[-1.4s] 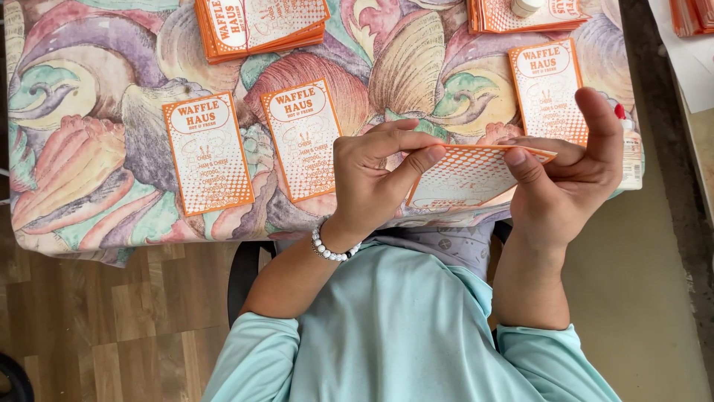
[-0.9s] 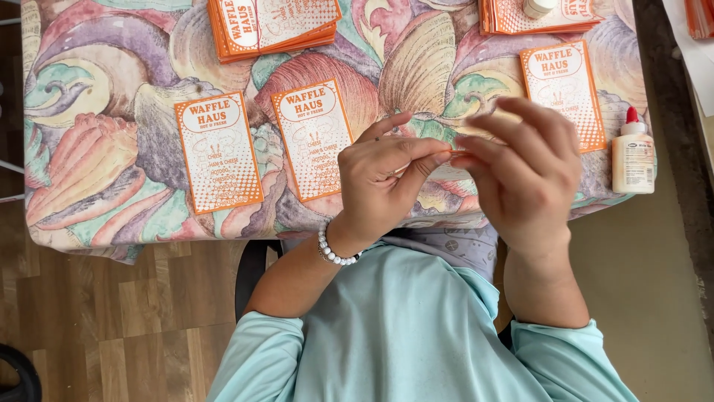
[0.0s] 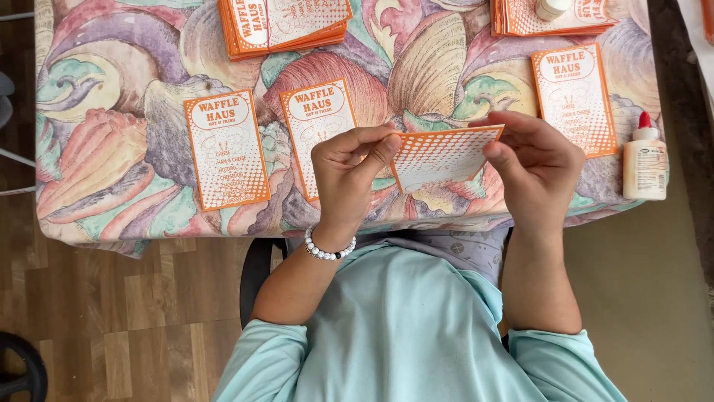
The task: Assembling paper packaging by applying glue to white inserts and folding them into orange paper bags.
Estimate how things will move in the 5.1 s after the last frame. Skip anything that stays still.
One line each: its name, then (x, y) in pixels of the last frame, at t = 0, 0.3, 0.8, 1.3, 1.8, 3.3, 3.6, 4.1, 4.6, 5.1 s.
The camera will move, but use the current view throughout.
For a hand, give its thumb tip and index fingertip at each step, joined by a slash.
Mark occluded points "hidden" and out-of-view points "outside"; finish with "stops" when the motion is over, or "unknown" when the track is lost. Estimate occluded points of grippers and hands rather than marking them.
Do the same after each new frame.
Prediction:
orange and white Waffle Haus paper bag: (442, 157) (441, 165) (454, 164) (468, 159) (469, 149) (464, 144) (471, 156) (461, 166) (450, 133) (420, 109)
left hand: (395, 140)/(392, 129) (393, 145)/(391, 139) (419, 147)/(414, 126) (432, 159)/(418, 138) (404, 126)/(400, 139) (382, 121)/(380, 118) (388, 135)/(389, 129) (384, 139)/(383, 136) (392, 115)/(393, 112) (359, 84)/(358, 86)
right hand: (489, 144)/(495, 120) (490, 126)/(493, 129) (502, 125)/(504, 125) (499, 117)/(501, 122) (528, 133)/(580, 80) (638, 112)/(685, 79) (528, 135)/(597, 67) (529, 128)/(612, 75) (493, 108)/(501, 84) (592, 66)/(571, 79)

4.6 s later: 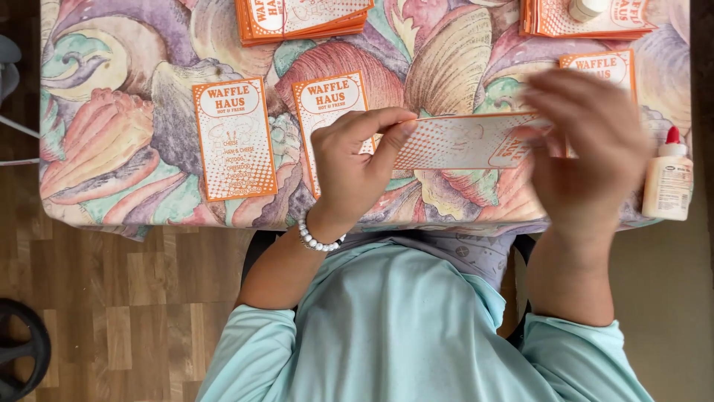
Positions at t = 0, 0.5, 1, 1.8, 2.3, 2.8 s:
orange and white Waffle Haus paper bag: (469, 141) (439, 113) (499, 158) (609, 100) stops
orange and white Waffle Haus paper bag: (332, 128) (332, 128) (332, 128) (337, 126) (390, 113) (470, 118)
left hand: (410, 120)/(412, 116) (377, 84)/(376, 86) (407, 111)/(408, 103) (386, 179)/(380, 168) (439, 159)/(439, 153) (422, 158)/(419, 154)
right hand: (520, 121)/(530, 95) (625, 76)/(600, 88) (524, 106)/(547, 30) (651, 90)/(683, 50) (603, 134)/(625, 109) (479, 186)/(478, 166)

